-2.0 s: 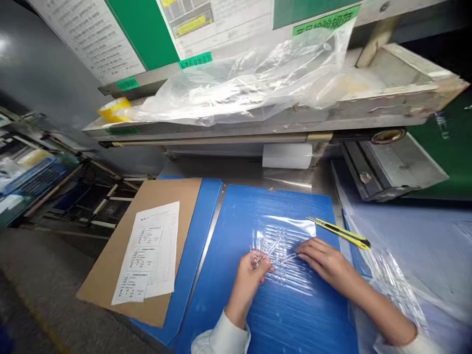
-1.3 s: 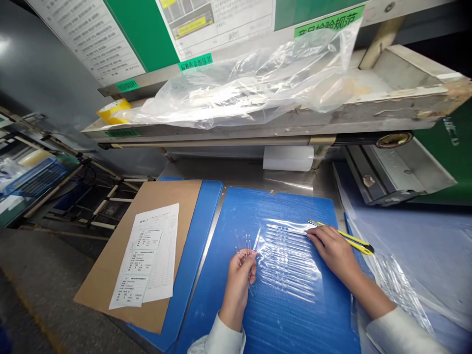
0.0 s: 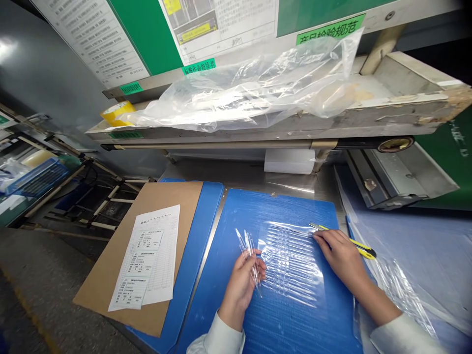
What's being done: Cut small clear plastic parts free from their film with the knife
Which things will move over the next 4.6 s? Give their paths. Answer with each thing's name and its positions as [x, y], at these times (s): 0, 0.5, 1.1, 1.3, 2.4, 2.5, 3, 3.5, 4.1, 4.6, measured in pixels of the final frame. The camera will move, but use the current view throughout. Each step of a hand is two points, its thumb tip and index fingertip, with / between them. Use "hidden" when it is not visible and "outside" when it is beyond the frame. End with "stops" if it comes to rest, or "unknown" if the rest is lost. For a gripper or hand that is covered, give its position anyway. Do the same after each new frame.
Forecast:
yellow utility knife: [353, 244] [353, 244] [334, 236] [332, 249] [324, 244] [326, 250] [335, 248] [331, 244] stops
bunch of clear plastic parts: [250, 257] [255, 252] [283, 302] [279, 301] [274, 283] [273, 284] [277, 291] [281, 281] [252, 248] [250, 247]
slim clear plastic part: hidden hidden hidden hidden hidden hidden hidden [291, 277] [286, 258] [290, 230]
left hand: [258, 251]/[259, 252] [263, 256]/[265, 262] [269, 310]/[287, 298] [271, 310]/[286, 299] [290, 286]/[284, 290] [286, 285]/[283, 295] [288, 298]/[286, 305] [288, 284]/[289, 290] [257, 246]/[260, 254] [255, 248]/[258, 254]
right hand: [313, 237]/[314, 237] [308, 235]/[310, 235] [329, 237]/[336, 237] [323, 239]/[334, 244] [308, 255]/[307, 262] [318, 249]/[322, 253] [333, 246]/[339, 252] [294, 265]/[299, 275] [312, 261]/[309, 266] [309, 234]/[310, 236]

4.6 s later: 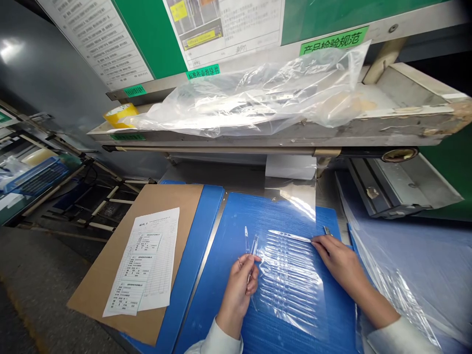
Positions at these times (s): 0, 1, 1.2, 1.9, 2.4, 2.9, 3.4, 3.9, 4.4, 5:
bunch of clear plastic parts: [251, 254] [272, 273] [265, 271] [257, 258] [245, 244] [249, 246] [254, 249] [261, 261] [244, 243] [253, 250]
slim clear plastic part: hidden [283, 268] [284, 271] [280, 270] [274, 266] [291, 232] [289, 232] [289, 232] [289, 232] hidden
slim clear plastic part: hidden hidden hidden hidden hidden hidden hidden [280, 258] [276, 249] [289, 229]
left hand: [255, 255]/[258, 260] [278, 265]/[278, 276] [274, 263]/[273, 273] [267, 257]/[266, 267] [251, 241]/[251, 249] [252, 245]/[253, 253] [262, 249]/[259, 257] [273, 256]/[271, 266] [249, 244]/[253, 251] [257, 246]/[261, 257]

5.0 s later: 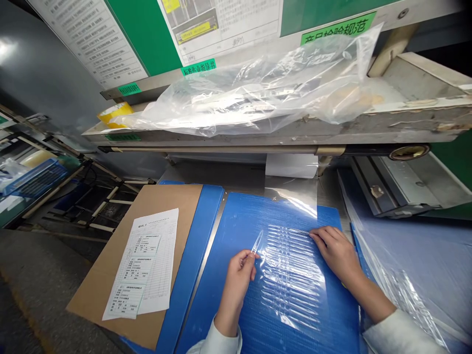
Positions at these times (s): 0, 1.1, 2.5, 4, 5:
yellow utility knife: [343, 265] [343, 265] [343, 265] [343, 265] [339, 247]
bunch of clear plastic parts: [253, 252] [247, 283] hidden hidden hidden
slim clear plastic part: hidden hidden [278, 265] [293, 224] hidden
left hand: [257, 249]/[261, 259] [246, 247]/[250, 253] [260, 238]/[265, 244] [271, 244]/[278, 236] [289, 239]/[277, 221]
right hand: [311, 234]/[311, 234] [310, 231]/[309, 230] [292, 269]/[290, 278] [312, 230]/[313, 229] [322, 230]/[321, 236]

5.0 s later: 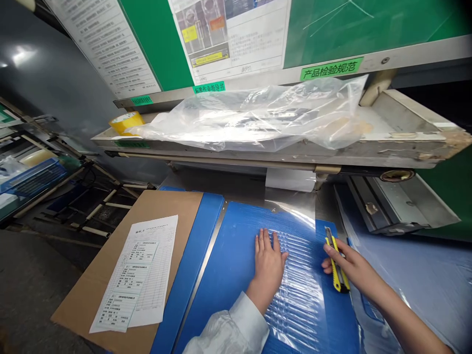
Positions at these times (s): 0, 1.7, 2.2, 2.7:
yellow utility knife: [336, 261] [277, 242] [289, 259] [269, 254]
clear plastic film sheet: [295, 277] [293, 285] [293, 289] [292, 294]
left hand: [288, 252]/[276, 233] [286, 270]/[275, 248] unknown
right hand: [321, 245]/[319, 250] [284, 243]/[289, 238] [289, 250]/[294, 247] [274, 250]/[276, 244]

